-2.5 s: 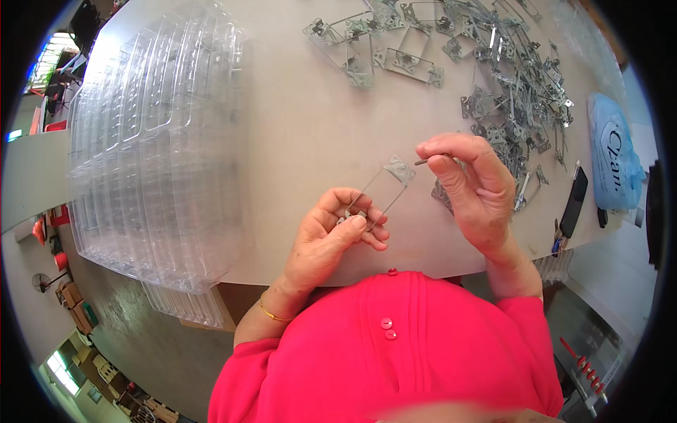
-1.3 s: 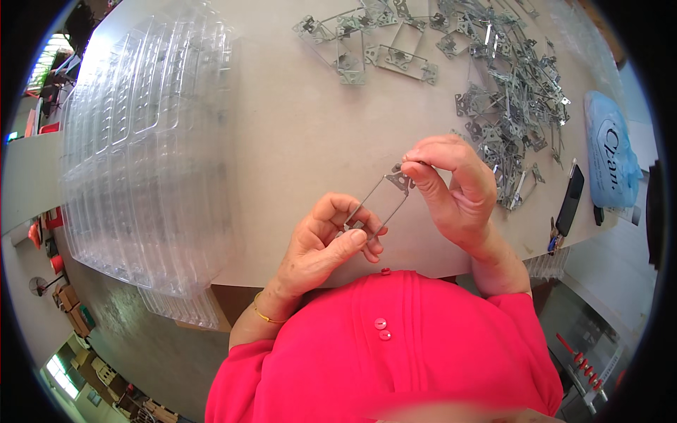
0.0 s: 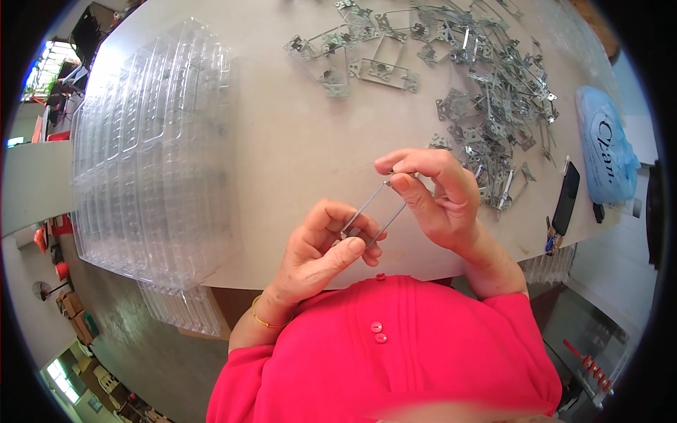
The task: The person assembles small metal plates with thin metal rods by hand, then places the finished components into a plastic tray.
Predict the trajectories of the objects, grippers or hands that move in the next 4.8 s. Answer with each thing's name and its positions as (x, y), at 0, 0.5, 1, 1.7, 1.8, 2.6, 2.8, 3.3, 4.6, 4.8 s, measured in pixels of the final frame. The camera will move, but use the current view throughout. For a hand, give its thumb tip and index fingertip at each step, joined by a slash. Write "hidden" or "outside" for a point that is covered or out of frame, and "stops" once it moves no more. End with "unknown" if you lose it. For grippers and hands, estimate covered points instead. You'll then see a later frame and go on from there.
rectangular metal bracket: (378, 209) (374, 213) (372, 214) (352, 199) (355, 198) (360, 199) (360, 198) (363, 202) (364, 198) (352, 199)
thin metal rod: (405, 172) (403, 178) (396, 177) (419, 161) (414, 168) (406, 176) (406, 179) (410, 184) (386, 178) (383, 186)
left hand: (361, 241)/(360, 222) (380, 238)/(369, 208) (379, 242)/(369, 213) (367, 222)/(352, 198) (369, 221)/(352, 196) (368, 217)/(351, 196) (368, 217)/(352, 196) (372, 223)/(358, 201) (359, 209)/(357, 192) (354, 209)/(345, 194)
right hand: (394, 180)/(402, 171) (388, 187)/(387, 174) (397, 187)/(384, 169) (411, 171)/(419, 158) (409, 174)/(419, 158) (397, 180)/(410, 173) (397, 180)/(410, 173) (391, 186)/(402, 175) (391, 190)/(397, 191) (393, 193)/(398, 196)

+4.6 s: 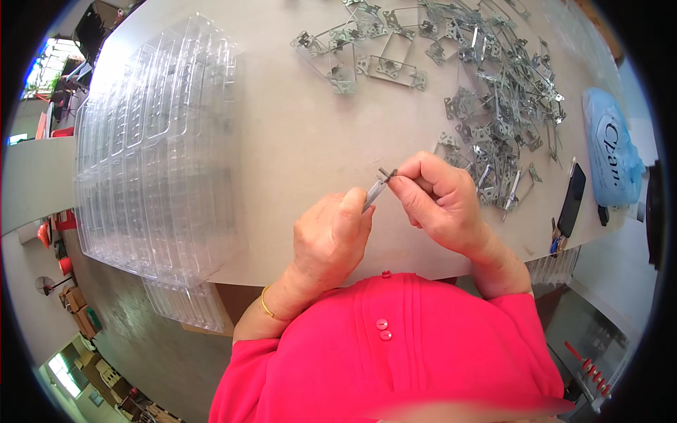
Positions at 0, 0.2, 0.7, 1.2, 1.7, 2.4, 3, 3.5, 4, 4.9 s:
rectangular metal bracket: (370, 197) (358, 197) (374, 209) (353, 195) (343, 194) (369, 213) (369, 215) (360, 218) (368, 220) (377, 216)
thin metal rod: (392, 177) (389, 185) (410, 168) (408, 163) (423, 152) (413, 176) (408, 186) (405, 177) (417, 165) (408, 193)
left hand: (365, 207)/(363, 190) (360, 208)/(351, 192) (377, 234)/(364, 191) (364, 231)/(355, 153) (318, 184)/(368, 176) (353, 196)/(398, 216) (355, 200)/(396, 223) (339, 199)/(389, 233) (354, 200)/(394, 229) (376, 212)/(395, 227)
right hand: (398, 189)/(403, 190) (400, 192)/(405, 195) (408, 179)/(414, 167) (407, 176)/(411, 166) (417, 169)/(420, 158) (409, 181)/(423, 169) (398, 192)/(403, 178) (396, 183)/(394, 164) (414, 171)/(417, 158) (401, 192)/(408, 186)

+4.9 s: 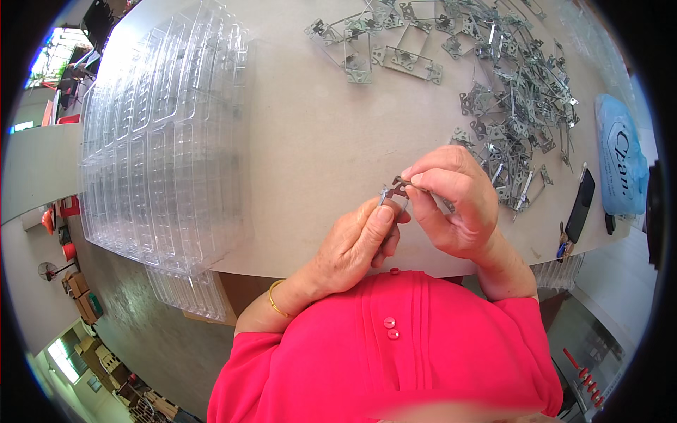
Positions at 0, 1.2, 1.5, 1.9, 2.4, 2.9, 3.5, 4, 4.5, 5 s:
rectangular metal bracket: (388, 209) (386, 230) (363, 207) (379, 197) (350, 185) (347, 179) (347, 182) (344, 196) (345, 195) (353, 255)
thin metal rod: (421, 187) (412, 178) (417, 158) (406, 187) (421, 168) (568, 360) (557, 358) (564, 383) (515, 298) (491, 207)
left hand: (387, 205)/(405, 222) (374, 208)/(409, 247) (349, 191)/(389, 214) (376, 207)/(381, 192) (358, 196)/(345, 166) (354, 196)/(351, 160) (369, 198)/(374, 181) (344, 230)/(355, 223) (341, 221)/(332, 223) (333, 271)/(320, 277)
right hand: (414, 185)/(422, 179) (413, 180)/(402, 171) (420, 169)/(416, 160) (409, 192)/(409, 188) (432, 183)/(432, 192) (573, 349)/(547, 373) (559, 352)/(535, 373) (564, 373)/(544, 389) (522, 314)/(504, 324) (492, 214)/(480, 222)

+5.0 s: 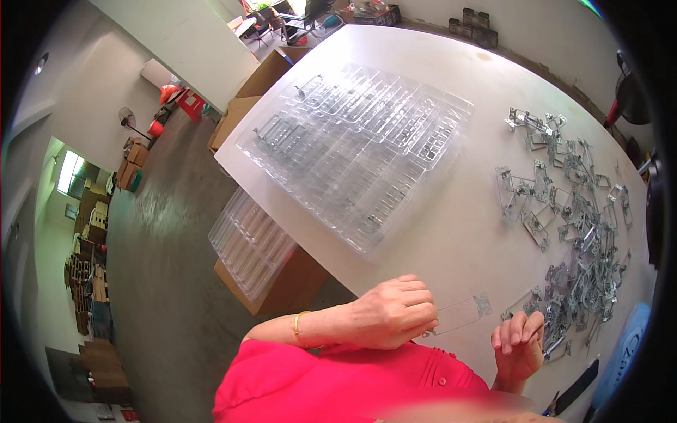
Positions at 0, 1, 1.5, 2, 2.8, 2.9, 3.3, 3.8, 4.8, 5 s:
rectangular metal bracket: (455, 316) (309, 74) (325, 83) (329, 85) hidden hidden hidden hidden hidden hidden
thin metal rod: (536, 331) (473, 327) (473, 323) (472, 326) (465, 321) (462, 322) (461, 344) (466, 344) (515, 336) (562, 297)
rectangular metal bracket: (520, 184) (520, 184) (520, 184) (520, 184) (520, 184) (520, 184) (520, 184) (518, 179) (531, 259) (514, 271)
left hand: (432, 320)/(427, 317) (299, 76)/(294, 78) (316, 85)/(310, 86) (320, 92)/(314, 93) (357, 191)/(367, 182) (406, 273)/(423, 267) (508, 237)/(502, 220) (532, 195)/(528, 174) (514, 262)/(519, 256) (504, 259)/(510, 270)
right hand: (536, 334)/(525, 339) (478, 326)/(480, 324) (477, 323)/(478, 323) (476, 324)/(476, 324) (461, 328)/(464, 324) (457, 331)/(460, 325) (457, 353)/(462, 347) (462, 352)/(468, 346) (501, 339)/(509, 335) (548, 304)/(554, 298)

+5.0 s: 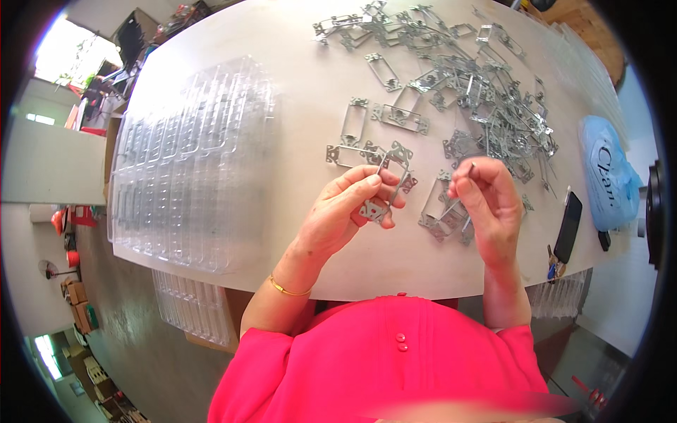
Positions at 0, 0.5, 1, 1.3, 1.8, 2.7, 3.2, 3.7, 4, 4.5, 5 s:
thin metal rod: (471, 171) (423, 157) (446, 153) (429, 169) (426, 175) (418, 174) (439, 161) (430, 173) (430, 178) stops
rectangular metal bracket: (385, 183) (385, 190) (386, 194) (390, 197) (390, 195) (391, 202) (379, 189) (383, 189) (383, 189) (387, 188) (389, 189)
left hand: (373, 175)/(392, 178) (374, 183)/(397, 192) (378, 183)/(403, 192) (383, 188)/(407, 195) (384, 193)/(406, 197) (382, 189)/(407, 200) (369, 181)/(395, 189) (374, 183)/(398, 190) (375, 183)/(397, 189) (377, 188)/(397, 192) (379, 188)/(399, 192)
right hand: (459, 188)/(462, 179) (422, 171)/(424, 163) (435, 165)/(439, 154) (427, 175)/(433, 163) (420, 181)/(426, 171) (423, 188)/(424, 166) (435, 170)/(434, 157) (429, 180)/(434, 168) (426, 181)/(431, 172) (423, 181)/(429, 174) (424, 184)/(434, 177)

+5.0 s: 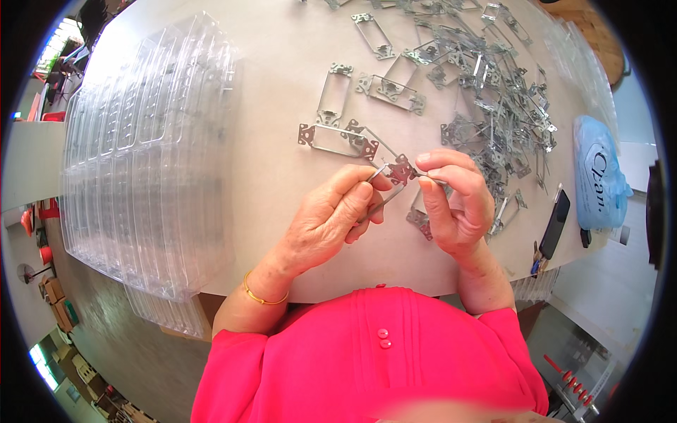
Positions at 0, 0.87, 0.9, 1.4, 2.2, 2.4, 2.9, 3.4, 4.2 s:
thin metal rod: (431, 179) (420, 168) (416, 161) (410, 174) (421, 172) (415, 179) (407, 169) (437, 163) (423, 183)
rectangular metal bracket: (381, 190) (369, 191) (365, 191) (374, 179) (376, 193) (376, 191) (369, 182) (370, 203) (378, 206)
left hand: (364, 183)/(386, 185) (348, 175)/(380, 183) (345, 174)/(378, 182) (364, 180)/(385, 175) (383, 201)/(378, 176) (380, 199)/(376, 175) (374, 201)/(387, 158) (360, 182)/(393, 186) (378, 196)/(400, 201)
right hand: (420, 179)/(434, 174) (415, 173)/(421, 156) (416, 170)/(418, 153) (413, 184)/(412, 179) (423, 178)/(428, 172) (410, 184)/(416, 176) (413, 183)/(414, 171) (421, 181)/(429, 169) (415, 187)/(426, 178)

